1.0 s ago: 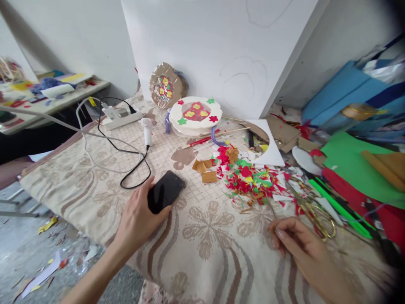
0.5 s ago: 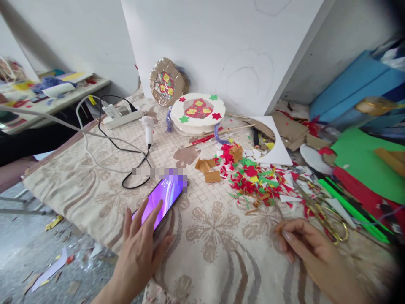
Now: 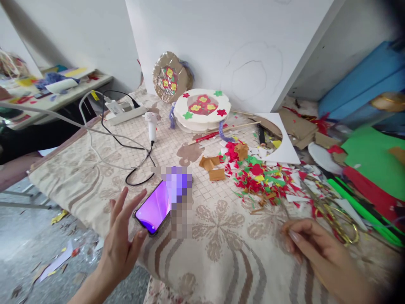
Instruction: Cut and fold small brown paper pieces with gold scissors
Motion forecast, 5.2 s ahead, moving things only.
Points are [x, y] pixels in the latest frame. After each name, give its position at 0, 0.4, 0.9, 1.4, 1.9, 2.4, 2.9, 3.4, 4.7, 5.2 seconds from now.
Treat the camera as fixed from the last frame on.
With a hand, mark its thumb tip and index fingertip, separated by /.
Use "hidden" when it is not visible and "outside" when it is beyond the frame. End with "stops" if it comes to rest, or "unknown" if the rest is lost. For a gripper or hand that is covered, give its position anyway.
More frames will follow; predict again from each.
left hand: [145, 224]/[141, 197] [175, 221]/[169, 186] [143, 239]/[146, 213] [160, 243]/[161, 222] [158, 242]/[161, 224] [156, 240]/[159, 221] [151, 238]/[153, 221] [148, 239]/[151, 225] [153, 243]/[151, 235] [155, 249]/[157, 241]

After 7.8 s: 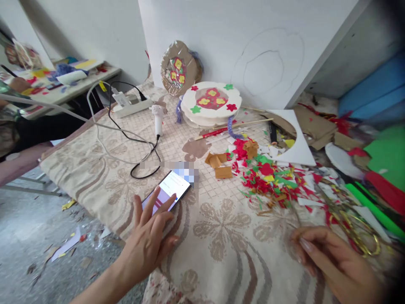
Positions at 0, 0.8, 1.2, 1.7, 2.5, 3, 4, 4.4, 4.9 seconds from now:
tiny folded brown paper piece: [295, 236] [302, 240] [315, 246] [312, 246] [312, 248] [305, 249] [308, 253] [308, 252] [306, 250]
left hand: [175, 234]/[174, 224] [302, 266]/[292, 246] [326, 252]/[311, 251] [314, 249]/[309, 250] [323, 250]/[309, 252] [302, 248]/[307, 250] [310, 252]/[306, 256] [232, 238]/[233, 213] [175, 207]/[159, 174]
right hand: [301, 244]/[299, 242] [311, 245]/[312, 249] [319, 244]/[320, 251] [322, 246]/[316, 249] [315, 248]/[313, 253] [312, 247]/[311, 252] [311, 255]/[305, 261] stops

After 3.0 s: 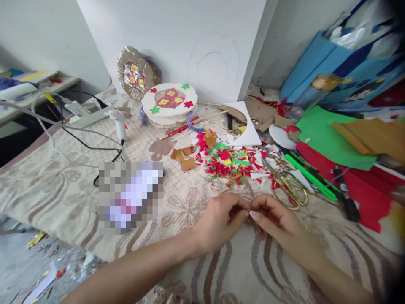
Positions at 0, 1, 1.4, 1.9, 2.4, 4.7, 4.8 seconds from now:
black smartphone: [135, 195] [135, 195] [135, 195] [137, 191] [130, 194] [116, 153] [116, 153]
left hand: [245, 212]/[250, 213] [250, 214]/[249, 217] [190, 219]/[189, 197] [142, 206]/[119, 177] [134, 207]/[107, 178] [168, 219]/[168, 195] [219, 220]/[213, 199]
right hand: [252, 209]/[254, 214] [254, 216]/[252, 223] [255, 215]/[256, 223] [255, 215]/[255, 223] [254, 215]/[254, 223] [254, 211]/[254, 218] [257, 212]/[257, 218]

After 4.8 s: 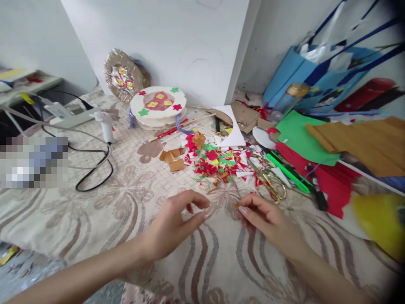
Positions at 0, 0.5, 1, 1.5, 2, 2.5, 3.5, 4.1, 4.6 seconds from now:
tiny folded brown paper piece: [238, 204] [244, 204] [246, 210] [244, 213] [245, 214] [243, 212] [239, 209] stops
left hand: [204, 217]/[200, 198] [246, 205]/[241, 208] [244, 212]/[241, 213] [243, 214]/[241, 216] [243, 215]/[240, 217] [243, 211]/[240, 216] [241, 210]/[238, 214] [240, 204]/[233, 210] [241, 207]/[233, 215]
right hand: [240, 208]/[240, 213] [248, 204]/[246, 212] [248, 206]/[247, 211] [246, 207]/[247, 213] [246, 209]/[246, 215] [246, 212]/[244, 216] [243, 206]/[244, 216] [245, 205]/[240, 216] [240, 207]/[241, 216]

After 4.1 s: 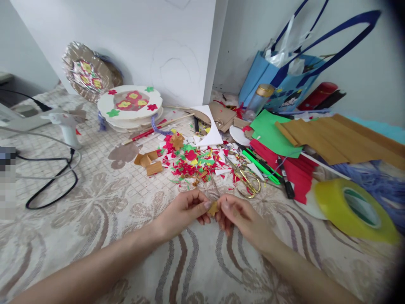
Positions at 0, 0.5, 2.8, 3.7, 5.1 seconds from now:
brown paper rectangle: [151, 156] [151, 156] [151, 156] [151, 157] [208, 183]
left hand: [215, 203]/[210, 209] [216, 205]/[210, 214] [199, 200]/[199, 206] [144, 152]/[146, 153] [215, 189]/[211, 188]

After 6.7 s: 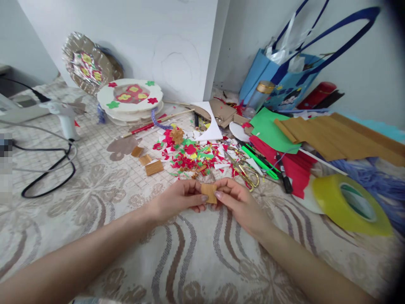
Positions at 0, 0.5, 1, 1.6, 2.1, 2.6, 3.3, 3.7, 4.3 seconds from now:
brown paper rectangle: [209, 193] [206, 201] [205, 200] [208, 201] [207, 198] [206, 200] [209, 204] [209, 206] [204, 203]
left hand: [212, 199]/[213, 200] [212, 197]/[208, 200] [209, 192]/[207, 195] [209, 202]/[208, 192] [209, 199]/[207, 189] [211, 196]/[208, 191] [208, 194]/[205, 183] [207, 194]/[204, 183] [210, 196]/[206, 188]
right hand: [216, 193]/[213, 189] [215, 197]/[211, 182] [217, 202]/[210, 192] [219, 197]/[212, 194] [216, 197]/[213, 195] [216, 198]/[214, 195] [220, 186]/[217, 184] [216, 196]/[215, 184] [219, 198]/[211, 195]

